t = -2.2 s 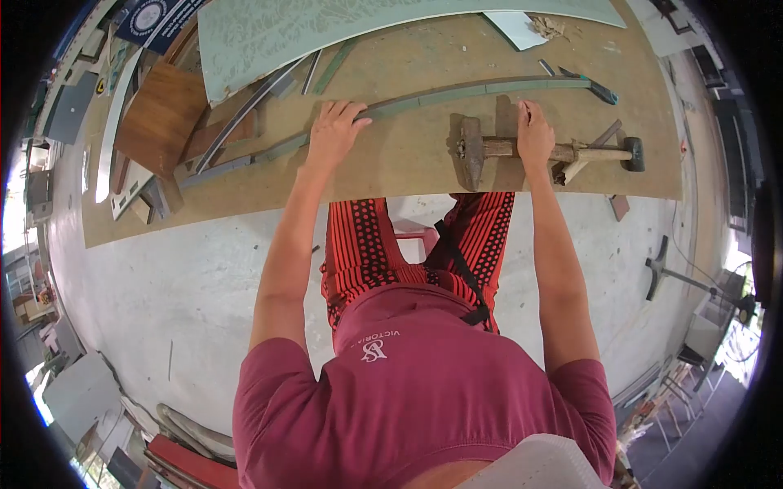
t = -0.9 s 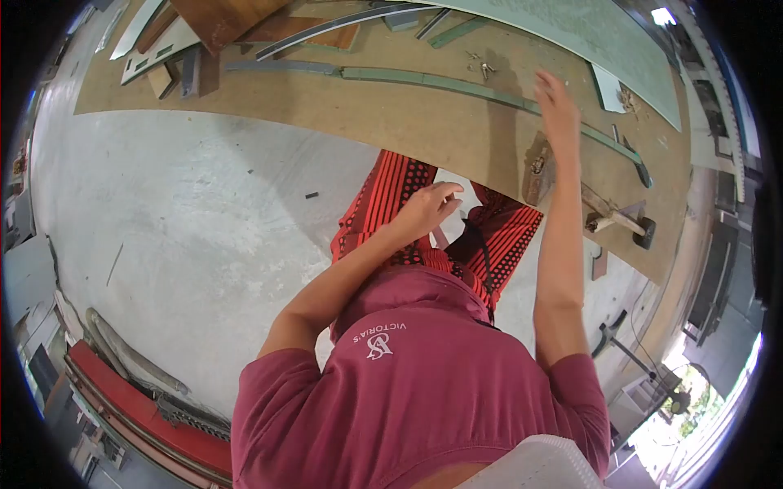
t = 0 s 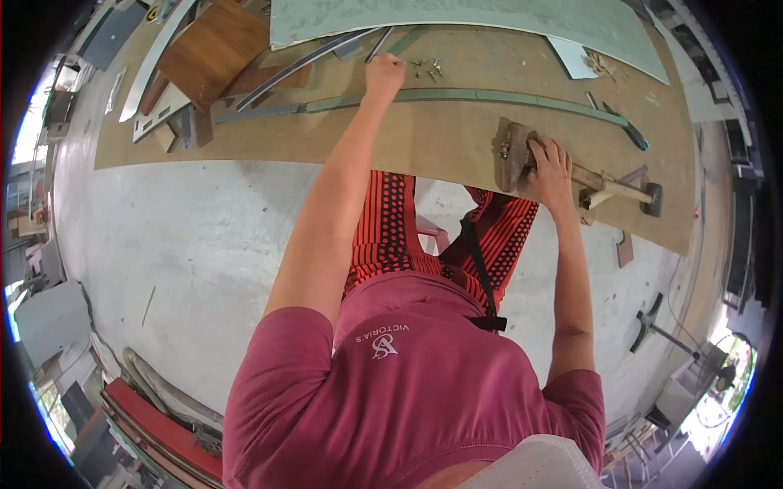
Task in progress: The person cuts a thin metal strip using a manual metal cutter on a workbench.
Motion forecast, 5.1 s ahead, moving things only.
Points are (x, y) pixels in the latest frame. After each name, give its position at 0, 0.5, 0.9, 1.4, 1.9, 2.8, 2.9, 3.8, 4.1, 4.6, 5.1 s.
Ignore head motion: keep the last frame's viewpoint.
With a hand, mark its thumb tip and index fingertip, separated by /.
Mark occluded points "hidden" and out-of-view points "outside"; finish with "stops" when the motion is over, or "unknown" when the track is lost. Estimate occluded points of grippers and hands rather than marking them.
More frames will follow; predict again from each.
rusty hammer with wooden handle: (536, 159) (535, 144) (511, 186) (504, 221) (501, 225) (418, 106) (414, 103) (411, 96) (410, 96) (481, 146) (537, 198)
small metal nail: hidden hidden (347, 80) (369, 92) (371, 93) (374, 95) (374, 95) (373, 94) (372, 96) hidden hidden
left hand: (401, 64)/(401, 65) (414, 63)/(414, 57) (346, 81)/(346, 77) (369, 93)/(364, 91) (370, 95)/(365, 91) (372, 99)/(368, 95) (371, 100)/(367, 95) (369, 101)/(365, 95) (370, 101)/(366, 96) (363, 101)/(356, 86) (419, 57)/(416, 57)
right hand: (540, 172)/(537, 142) (535, 155)/(531, 133) (484, 185)/(488, 184) (481, 219)/(485, 222) (479, 225)/(485, 225) (379, 104)/(396, 110) (376, 102)/(395, 108) (370, 99)/(390, 104) (371, 101)/(390, 106) (453, 134)/(461, 144) (534, 186)/(530, 198)

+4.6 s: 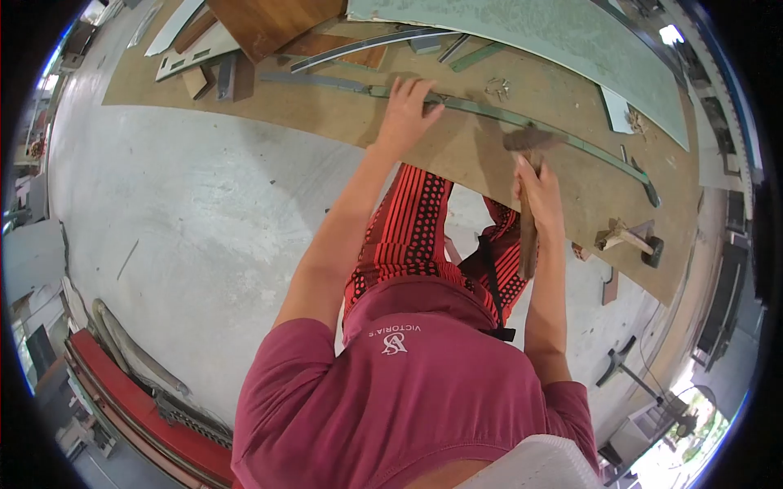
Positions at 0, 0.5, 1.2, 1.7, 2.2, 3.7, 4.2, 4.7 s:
rusty hammer with wooden handle: (530, 174) (570, 233) (568, 236) (567, 236) (567, 237) (568, 146) (569, 148) (565, 155)
small metal nail: hidden hidden (552, 120) (544, 122) (544, 124) (537, 124) stops
left hand: (438, 101)/(436, 85) (493, 74)/(489, 72) (552, 123)/(550, 117) (546, 124)/(545, 117) (544, 125)/(545, 119) (535, 128)/(534, 121) stops
right hand: (519, 160)/(520, 170) (571, 222)/(563, 232) (569, 225)/(561, 235) (566, 224)/(558, 235) (566, 225)/(559, 234) (557, 131)/(557, 147) (561, 134)/(558, 148) (557, 141)/(555, 155)

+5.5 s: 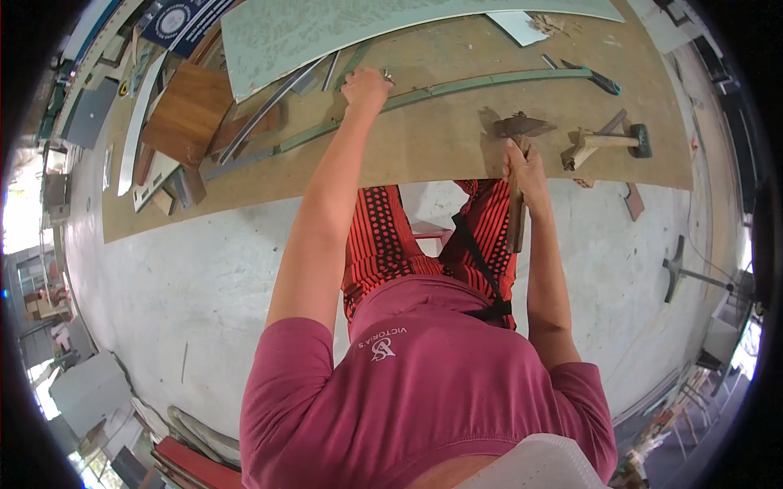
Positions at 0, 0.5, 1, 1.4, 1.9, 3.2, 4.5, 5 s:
rusty hammer with wooden handle: (520, 149) (529, 153) (532, 153) (532, 153) (531, 149) (527, 80) (542, 151) (548, 154)
small metal nail: hidden (489, 61) (496, 73) (495, 74) (497, 76) (492, 75) hidden hidden
left hand: (389, 86)/(372, 78) (491, 58)/(485, 52) (500, 73)/(494, 68) (498, 75)/(494, 69) (496, 78)/(496, 72) (489, 81)/(483, 56) (392, 59)/(384, 59) (399, 52)/(391, 49)
right hand: (511, 143)/(513, 160) (526, 140)/(520, 150) (531, 140)/(521, 151) (531, 140)/(520, 151) (527, 135)/(520, 146) (510, 70)/(524, 79) (541, 138)/(536, 151) (546, 140)/(537, 157)

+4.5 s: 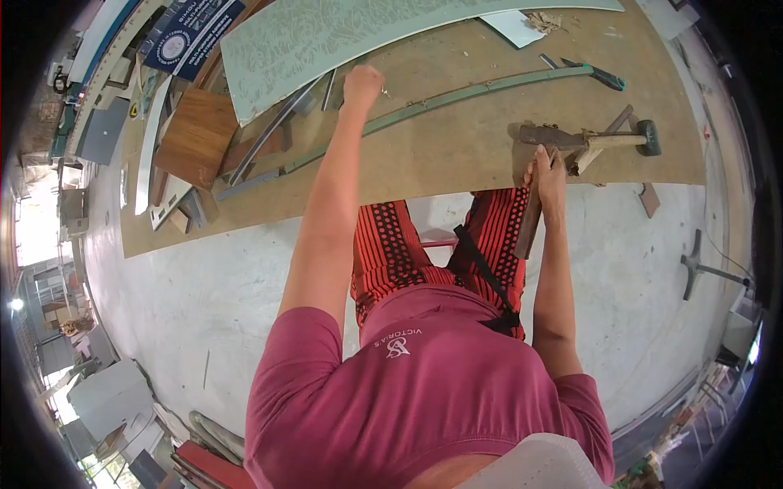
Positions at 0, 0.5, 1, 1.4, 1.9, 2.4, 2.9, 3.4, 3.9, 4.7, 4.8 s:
rusty hammer with wooden handle: (542, 159) (549, 161) (552, 160) (542, 158) (546, 160) (550, 160) (549, 159) (547, 159) (557, 107) (541, 90) (539, 93)
long narrow green strip: (431, 103) (431, 103) (431, 103) (430, 105) (403, 116) stops
small metal nail: hidden hidden (555, 86) (543, 84) (529, 82) (515, 81) (516, 84) stops
left hand: (386, 74)/(379, 75) (392, 67)/(385, 64) (554, 87)/(550, 80) (533, 93)/(532, 89) (504, 100)/(504, 97) (517, 82)/(514, 77) (517, 85)/(517, 82) (517, 89)/(517, 82) (513, 88)/(511, 68) (513, 90)/(506, 64) (512, 90)/(506, 64)
right hand: (540, 146)/(536, 159) (545, 147)/(538, 165) (547, 147)/(541, 158) (542, 146)/(535, 162) (544, 146)/(538, 158) (548, 146)/(539, 159) (548, 146)/(540, 158) (545, 145)/(538, 157) (543, 99)/(559, 105) (527, 89)/(547, 87) (527, 92)/(546, 91)

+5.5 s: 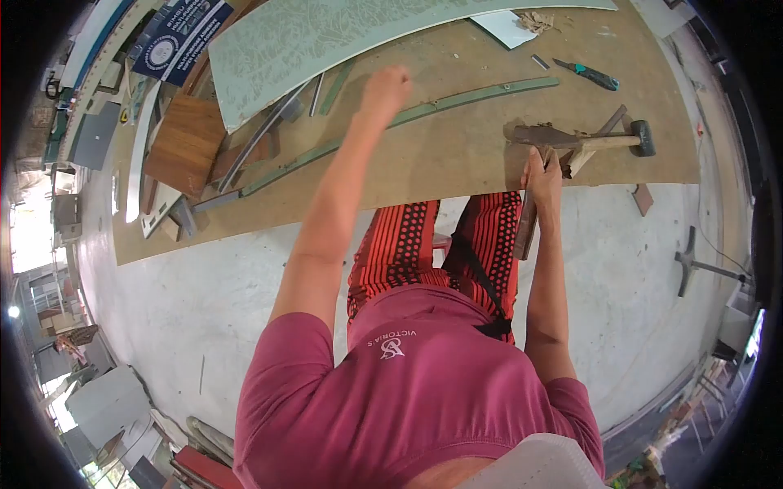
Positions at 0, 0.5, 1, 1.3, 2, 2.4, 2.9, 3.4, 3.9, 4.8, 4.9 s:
rusty hammer with wooden handle: (540, 158) (547, 161) (546, 161) (540, 164) (544, 167) (541, 169) (541, 168) (542, 168) (539, 168) (234, 178) (233, 179)
small metal nail: hidden hidden hidden hidden (244, 218) (234, 207) (241, 190) stops
left hand: (413, 84)/(412, 81) (401, 95)/(398, 90) (543, 114)/(538, 115) (431, 204)/(432, 201) (239, 219)/(240, 216) (231, 208)/(230, 206) (241, 191)/(237, 189) (244, 189)/(241, 189) (247, 190)/(241, 188) (248, 193)/(219, 192) (249, 193)/(220, 192)
right hand: (532, 148)/(533, 159) (544, 150)/(539, 160) (541, 151)/(536, 153) (534, 146)/(530, 155) (539, 147)/(534, 156) (539, 147)/(533, 154) (540, 147)/(533, 153) (540, 147)/(533, 153) (535, 147)/(532, 154) (227, 191)/(245, 177) (227, 192)/(243, 175)

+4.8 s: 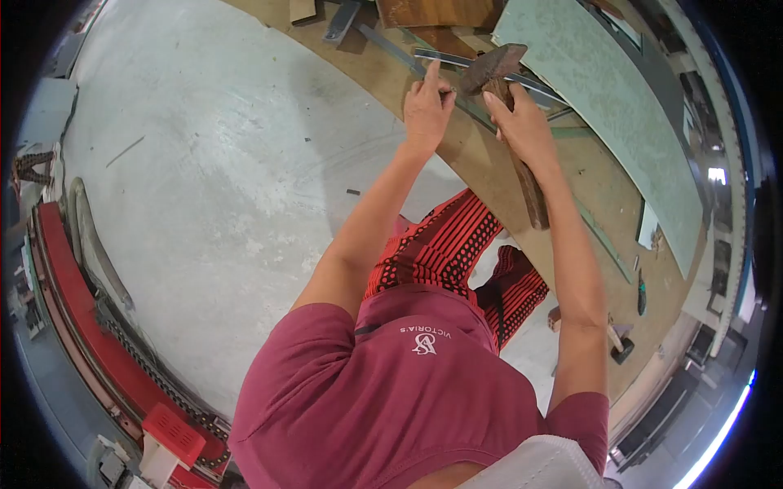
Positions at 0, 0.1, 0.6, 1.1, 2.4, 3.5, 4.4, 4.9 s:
rusty hammer with wooden handle: (500, 97) (489, 90) (483, 89) (480, 94) (569, 304) (564, 290) (567, 281) (571, 282)
long narrow green strip: (568, 193) (568, 193) (568, 193) (568, 193) (568, 193) (568, 193) (548, 179) (553, 183)
left hand: (449, 97)/(437, 63) (450, 98)/(437, 63) (451, 99)/(434, 62) (447, 99)/(432, 62) (422, 91)/(420, 69) (415, 82)/(429, 70) (443, 101)/(454, 84) (444, 99)/(456, 78)
right hand: (488, 96)/(500, 106) (476, 90)/(492, 97) (469, 89)/(489, 80) (468, 95)/(488, 90) (577, 300)/(566, 298) (577, 284)/(563, 283) (582, 277)/(566, 274) (582, 276)/(566, 276)

